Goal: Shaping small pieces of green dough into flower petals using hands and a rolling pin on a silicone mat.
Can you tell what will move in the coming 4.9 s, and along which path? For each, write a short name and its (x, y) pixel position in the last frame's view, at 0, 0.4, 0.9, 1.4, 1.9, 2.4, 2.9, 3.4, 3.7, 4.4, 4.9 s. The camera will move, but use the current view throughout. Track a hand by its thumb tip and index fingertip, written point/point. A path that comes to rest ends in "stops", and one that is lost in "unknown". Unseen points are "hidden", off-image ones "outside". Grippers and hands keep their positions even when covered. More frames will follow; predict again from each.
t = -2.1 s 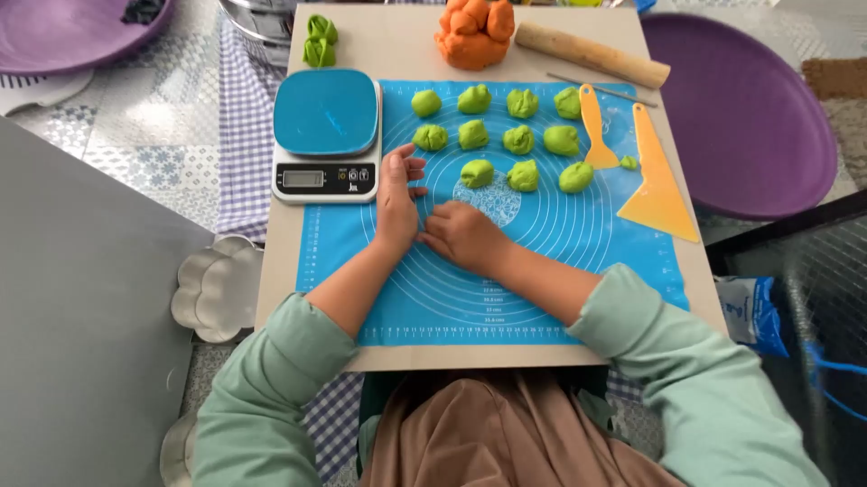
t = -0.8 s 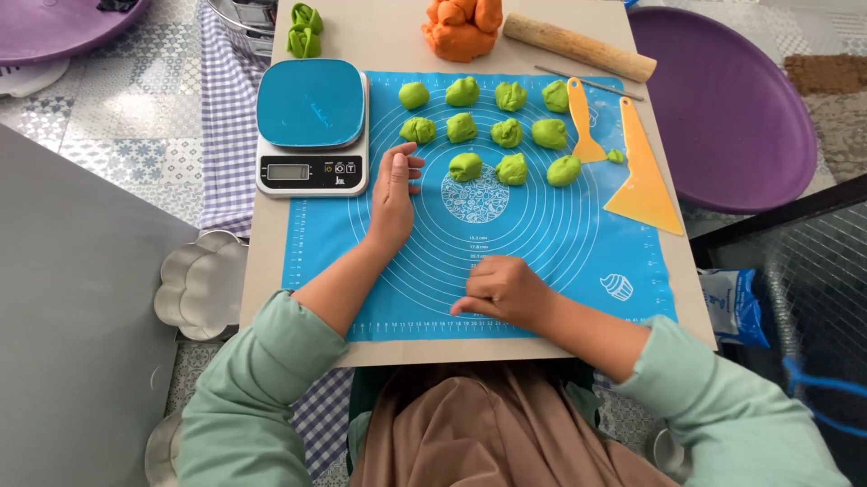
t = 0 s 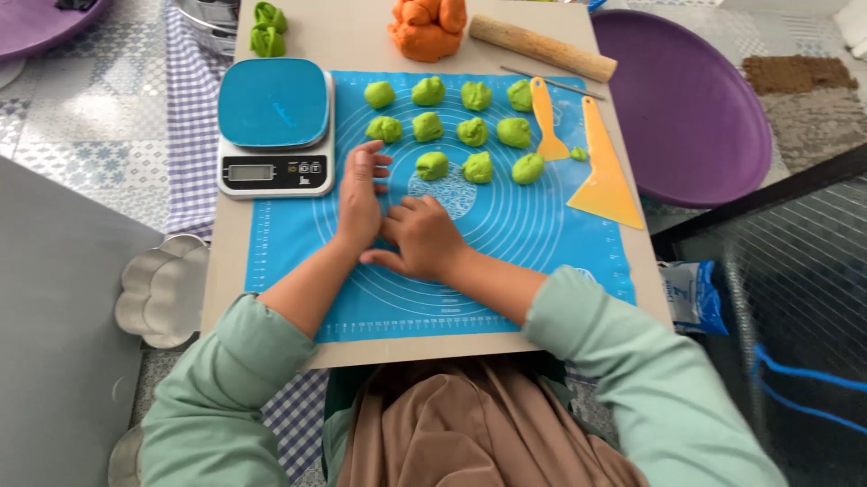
left hand: (359, 155)/(379, 144) (330, 153)/(361, 139) (475, 302)/(465, 198) (463, 275)/(417, 170) (466, 303)/(442, 210) (455, 383)/(464, 327) (455, 371)/(468, 327) (458, 370)/(467, 326) (458, 369)/(464, 329) (449, 374)/(462, 325) (450, 371)/(460, 325)
right hand: (360, 263)/(394, 240) (362, 259)/(387, 238) (444, 267)/(450, 246) (413, 197)/(419, 172) (459, 251)/(450, 231) (394, 261)/(410, 244) (343, 194)/(365, 178) (435, 260)/(433, 259) (364, 249)/(355, 179) (395, 266)/(379, 199) (426, 294)/(428, 219)

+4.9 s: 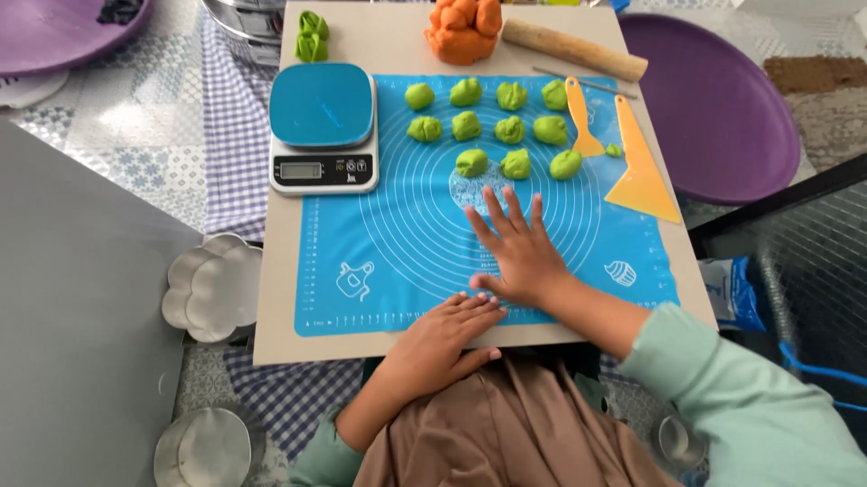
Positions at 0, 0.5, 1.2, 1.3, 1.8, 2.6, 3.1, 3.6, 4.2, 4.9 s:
small green dough piece: hidden hidden (482, 202) (484, 199) (490, 189) (495, 178) (492, 184) (490, 184) (479, 190) (455, 212)
left hand: (499, 354)/(506, 311) (503, 355)/(505, 313) (479, 216)/(475, 192) (473, 212)/(472, 191) (478, 190)/(486, 162) (482, 197)/(495, 160) (494, 196)/(486, 191) (499, 188)/(490, 191) (478, 190)/(484, 183) (455, 173)/(463, 200)
right hand: (469, 283)/(470, 210) (415, 207)/(429, 122) (485, 197)/(484, 185) (489, 202)/(485, 185) (500, 212)/(489, 155) (489, 191)/(480, 161) (495, 217)/(482, 161) (497, 202)/(482, 168) (475, 206)/(497, 208) (469, 237)/(475, 224)

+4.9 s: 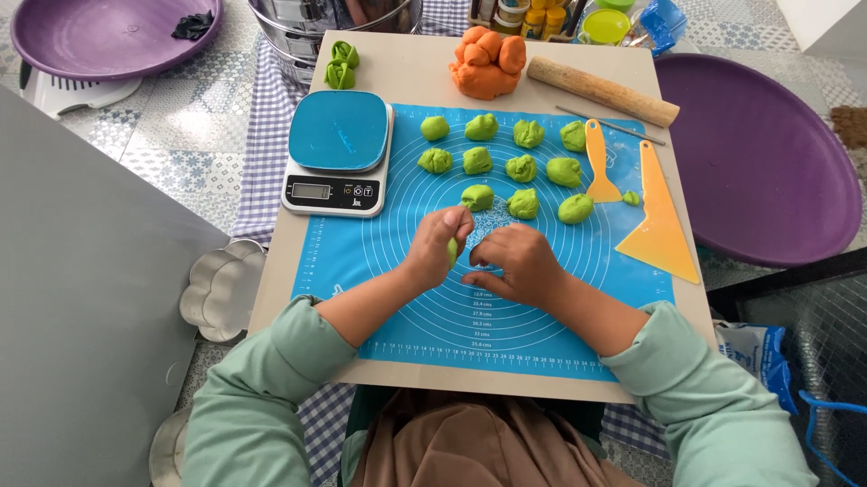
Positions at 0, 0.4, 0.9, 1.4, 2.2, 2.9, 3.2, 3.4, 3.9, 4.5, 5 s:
small green dough piece: (452, 249) (474, 235) (482, 239) (437, 228) (492, 211) (477, 222) (476, 241) (479, 242) (482, 247) (480, 262) (443, 246)
left hand: (455, 211)/(464, 238) (483, 237)/(477, 195) (482, 219)/(488, 212) (459, 204)/(457, 246) (471, 215)/(468, 208) (484, 216)/(481, 198) (477, 217)/(478, 200) (465, 220)/(471, 188) (474, 218)/(481, 190) (485, 227)/(492, 191) (445, 191)/(460, 197)
right hand: (461, 277)/(471, 263) (476, 245)/(486, 252) (470, 246)/(488, 243) (468, 247)/(482, 243) (494, 218)/(499, 215) (480, 235)/(490, 229) (469, 257)/(476, 209) (476, 253)/(474, 212) (482, 223)/(473, 227) (473, 248)/(484, 246) (500, 230)/(486, 219)

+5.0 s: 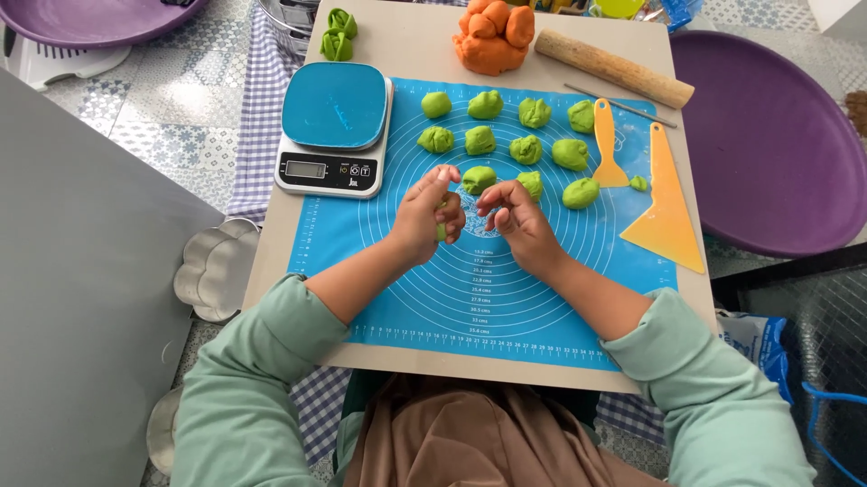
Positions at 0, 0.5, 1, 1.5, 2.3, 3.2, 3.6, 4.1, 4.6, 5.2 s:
small green dough piece: (442, 229) (453, 210) (457, 199) (452, 196) (472, 216) (487, 220) (521, 235) (516, 228) (521, 244) (499, 245)
left hand: (444, 171)/(460, 178) (454, 182)/(476, 194) (451, 187)/(474, 178) (443, 166)/(463, 183) (487, 210)/(482, 184) (500, 228)/(494, 212) (522, 271)/(509, 222) (508, 244)/(493, 244) (521, 276)/(494, 256) (506, 253)/(488, 256)
right hand: (502, 214)/(486, 202) (504, 205)/(488, 194) (495, 204)/(489, 189) (487, 210)/(485, 188) (471, 231)/(471, 203) (517, 210)/(488, 197) (554, 193)/(517, 223) (566, 207)/(508, 220) (536, 197)/(520, 233) (502, 212)/(494, 226)

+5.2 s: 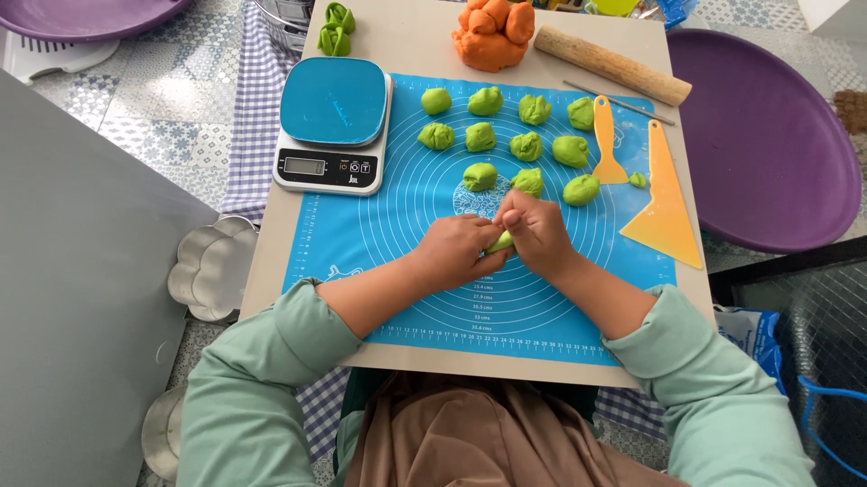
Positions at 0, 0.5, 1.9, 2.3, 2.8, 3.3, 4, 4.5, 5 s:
left hand: (508, 250)/(489, 253) (510, 242)/(483, 251) (512, 250)/(489, 258) (518, 274)/(483, 260) (504, 255)/(478, 262) (504, 246)/(481, 257) (515, 256)/(488, 260) stops
right hand: (505, 209)/(496, 223) (547, 196)/(510, 222) (547, 194)/(512, 232) (506, 207)/(510, 228) (536, 197)/(497, 222) (545, 217)/(497, 216) (504, 210)/(514, 243) (553, 200)/(497, 221) (554, 195)/(509, 223)

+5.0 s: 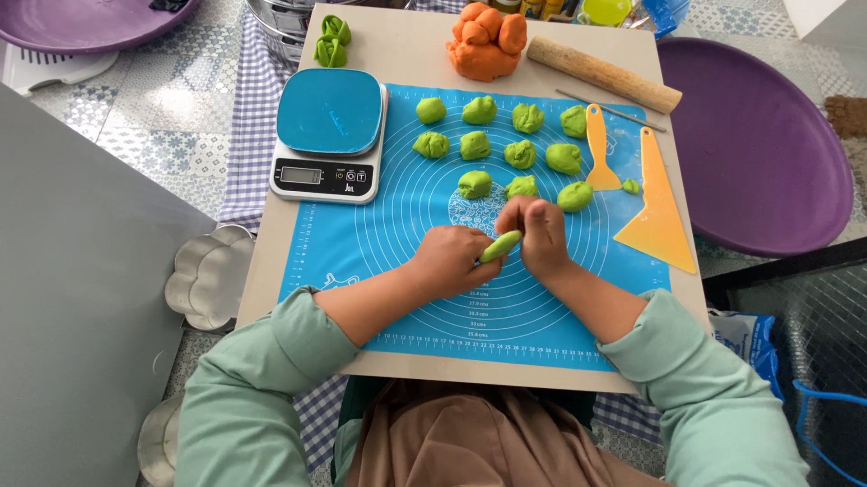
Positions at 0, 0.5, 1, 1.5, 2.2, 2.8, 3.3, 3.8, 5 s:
left hand: (504, 260)/(483, 265) (505, 258)/(481, 269) (501, 242)/(478, 250) (509, 264)/(481, 266) (497, 260)/(472, 266) (494, 256)/(467, 264) (497, 253)/(466, 263) (500, 258)/(471, 256) (494, 254)/(472, 263)
right hand: (546, 201)/(503, 229) (515, 202)/(508, 242) (518, 197)/(503, 227) (523, 201)/(515, 239) (540, 218)/(495, 222) (485, 248)/(495, 246) (496, 223)/(506, 250) (509, 211)/(515, 245) (514, 241)/(498, 245)

